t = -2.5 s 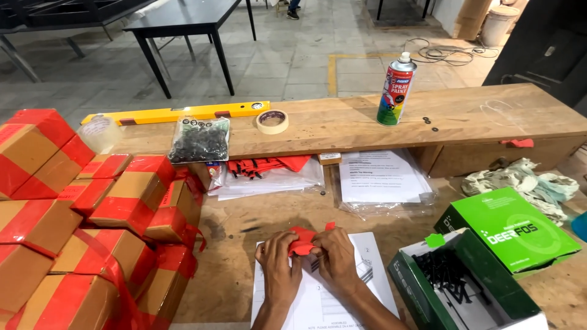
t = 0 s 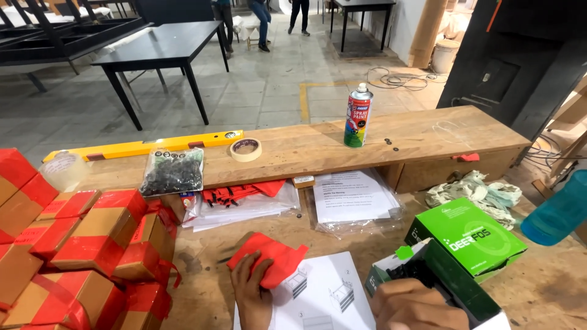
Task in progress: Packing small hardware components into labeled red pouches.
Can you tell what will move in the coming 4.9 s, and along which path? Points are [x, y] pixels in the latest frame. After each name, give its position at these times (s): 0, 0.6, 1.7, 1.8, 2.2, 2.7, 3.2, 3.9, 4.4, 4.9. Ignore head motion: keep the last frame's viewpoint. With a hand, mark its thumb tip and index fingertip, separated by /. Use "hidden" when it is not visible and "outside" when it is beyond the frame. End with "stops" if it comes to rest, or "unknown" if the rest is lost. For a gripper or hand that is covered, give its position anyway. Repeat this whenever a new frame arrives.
red HARDWARE pouch: [269, 258] [272, 269] [283, 281] [280, 273] [256, 248] [262, 242] [273, 243] [269, 245] [276, 243] [268, 243]
left hand: [260, 284]/[269, 261] [263, 277]/[262, 259] [257, 275]/[259, 269] [254, 269]/[256, 268] [252, 280]/[241, 253] [262, 278]/[248, 255] [255, 277]/[246, 251] [255, 279]/[246, 253] [262, 279]/[249, 253] [258, 274]/[245, 252]
right hand: outside/[392, 325] [286, 306]/[275, 264] [281, 247]/[280, 237] [278, 241]/[281, 226] [246, 276]/[247, 265] [248, 270]/[252, 260] [250, 268]/[254, 265] [252, 273]/[258, 266] [254, 272]/[262, 268] [249, 275]/[252, 265]

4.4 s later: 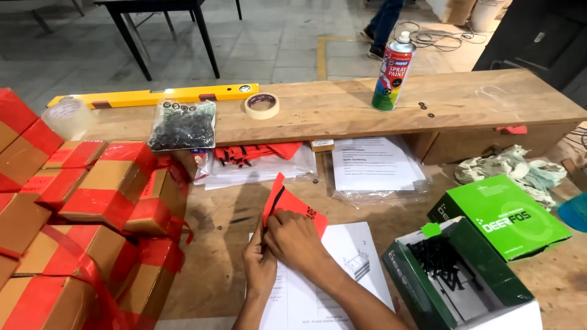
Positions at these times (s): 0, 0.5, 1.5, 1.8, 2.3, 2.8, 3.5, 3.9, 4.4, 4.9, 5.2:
red HARDWARE pouch: [292, 206] [284, 206] [278, 217] [286, 211] [290, 240] [291, 219] [287, 229] [281, 229] [266, 231] [273, 230] [276, 227]
left hand: [275, 240]/[263, 215] [272, 235]/[260, 213] [264, 237]/[259, 215] [272, 241]/[265, 218] [269, 241]/[266, 228] [272, 243]/[270, 234] [268, 246]/[268, 242] [263, 245]/[259, 241] [241, 240]/[240, 230] [308, 252]/[237, 227] [286, 243]/[243, 223]
right hand: [269, 233]/[276, 229] [264, 236]/[267, 226] [271, 232]/[268, 225] [275, 241]/[276, 232] [277, 237]/[276, 240] [278, 233]/[277, 236] [305, 207]/[307, 215] [310, 204]/[310, 212] [285, 232]/[281, 195] [285, 218]/[285, 213] [294, 226]/[279, 235]

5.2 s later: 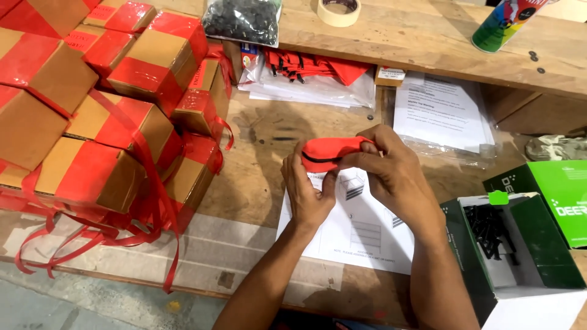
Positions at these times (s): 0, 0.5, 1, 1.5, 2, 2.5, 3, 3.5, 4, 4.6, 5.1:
red HARDWARE pouch: [334, 153] [373, 173] [379, 200] [374, 206] [363, 159] [327, 161] [320, 173] [323, 174] [333, 176] [334, 176] [326, 178]
left hand: [333, 173]/[297, 141] [343, 180]/[329, 155] [373, 213]/[366, 203] [366, 233]/[366, 224] [362, 204]/[336, 133] [328, 186]/[317, 161] [340, 186]/[312, 134] [338, 211]/[292, 125] [371, 226]/[325, 146] [342, 181]/[329, 136] [313, 170]/[311, 148]
right hand: [360, 155]/[343, 161] [388, 201]/[388, 179] [391, 225]/[384, 203] [394, 199]/[392, 189] [389, 165]/[381, 150] [363, 184]/[358, 157] [347, 189]/[344, 175] [353, 184]/[346, 178] [346, 195]/[338, 179] [343, 194]/[336, 174] [343, 192]/[331, 177]

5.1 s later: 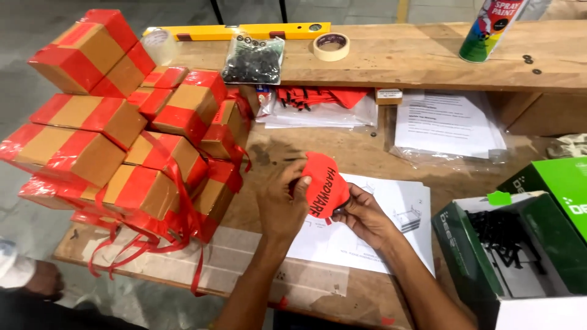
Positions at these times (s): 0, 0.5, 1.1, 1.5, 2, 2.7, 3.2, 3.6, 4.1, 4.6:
red HARDWARE pouch: [324, 186] [318, 189] [319, 192] [316, 195] [306, 195] [241, 199] [243, 204] [226, 221] [267, 213] [283, 210]
white plastic disc: hidden hidden hidden hidden [344, 204] [267, 301] outside hidden hidden hidden
white plastic disc: hidden hidden hidden hidden hidden [287, 199] [308, 237] hidden hidden hidden
left hand: [307, 177]/[304, 158] [305, 175]/[301, 162] [299, 173]/[298, 166] [293, 172]/[287, 178] [283, 167]/[273, 167] [180, 178]/[185, 184] [190, 186]/[197, 188] [175, 197]/[191, 195] [222, 204]/[228, 206] [246, 193]/[249, 188]
right hand: [344, 199]/[334, 187] [340, 201]/[332, 193] [340, 202]/[333, 194] [342, 199]/[334, 192] [340, 200]/[339, 200] [292, 293]/[284, 278] [313, 255]/[303, 234] [297, 282]/[289, 263] [312, 228]/[310, 225] [321, 214]/[333, 214]

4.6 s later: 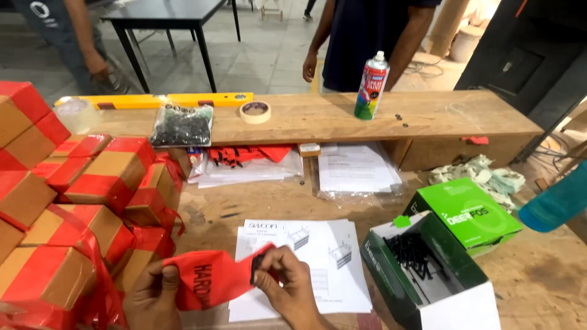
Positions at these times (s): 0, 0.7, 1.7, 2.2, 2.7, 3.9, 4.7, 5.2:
red HARDWARE pouch: [215, 278] [234, 281] [285, 249] [232, 224] [231, 257] [269, 220] [281, 235] [275, 235]
left hand: [173, 267]/[176, 262] [201, 268]/[203, 261] [270, 230]/[269, 228] [196, 233]/[199, 234] [211, 229]/[203, 229] [243, 236]/[232, 212] [254, 242]/[254, 235] [245, 237]/[245, 230]
right hand: [253, 273]/[264, 271] [271, 286]/[259, 286] [293, 254]/[291, 251] [318, 239]/[315, 238] outside [291, 236]/[289, 226] [295, 247]/[289, 245] [290, 248]/[288, 244]

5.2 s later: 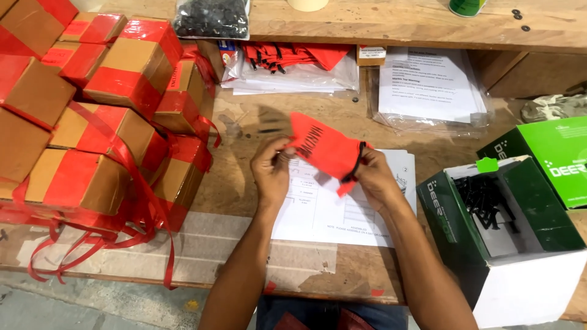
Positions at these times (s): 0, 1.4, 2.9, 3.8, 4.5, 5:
red HARDWARE pouch: [325, 148] [295, 144] [263, 148] [262, 152] [313, 172] [315, 175]
open dark green box of screws: [500, 220] [500, 220] [500, 220] [483, 219] [508, 225] [518, 248]
stack of assembly instruction sheets: [341, 197] [341, 197] [340, 171] stops
left hand: [293, 147]/[293, 139] [259, 136]/[246, 115] [359, 213]/[363, 191] [251, 169]/[253, 155] [321, 196]/[321, 188] [322, 199]/[321, 191]
right hand: [340, 165]/[339, 159] [331, 166]/[320, 145] [410, 248]/[417, 224] [436, 266]/[437, 254] [541, 274]/[558, 244] [529, 311]/[537, 295]

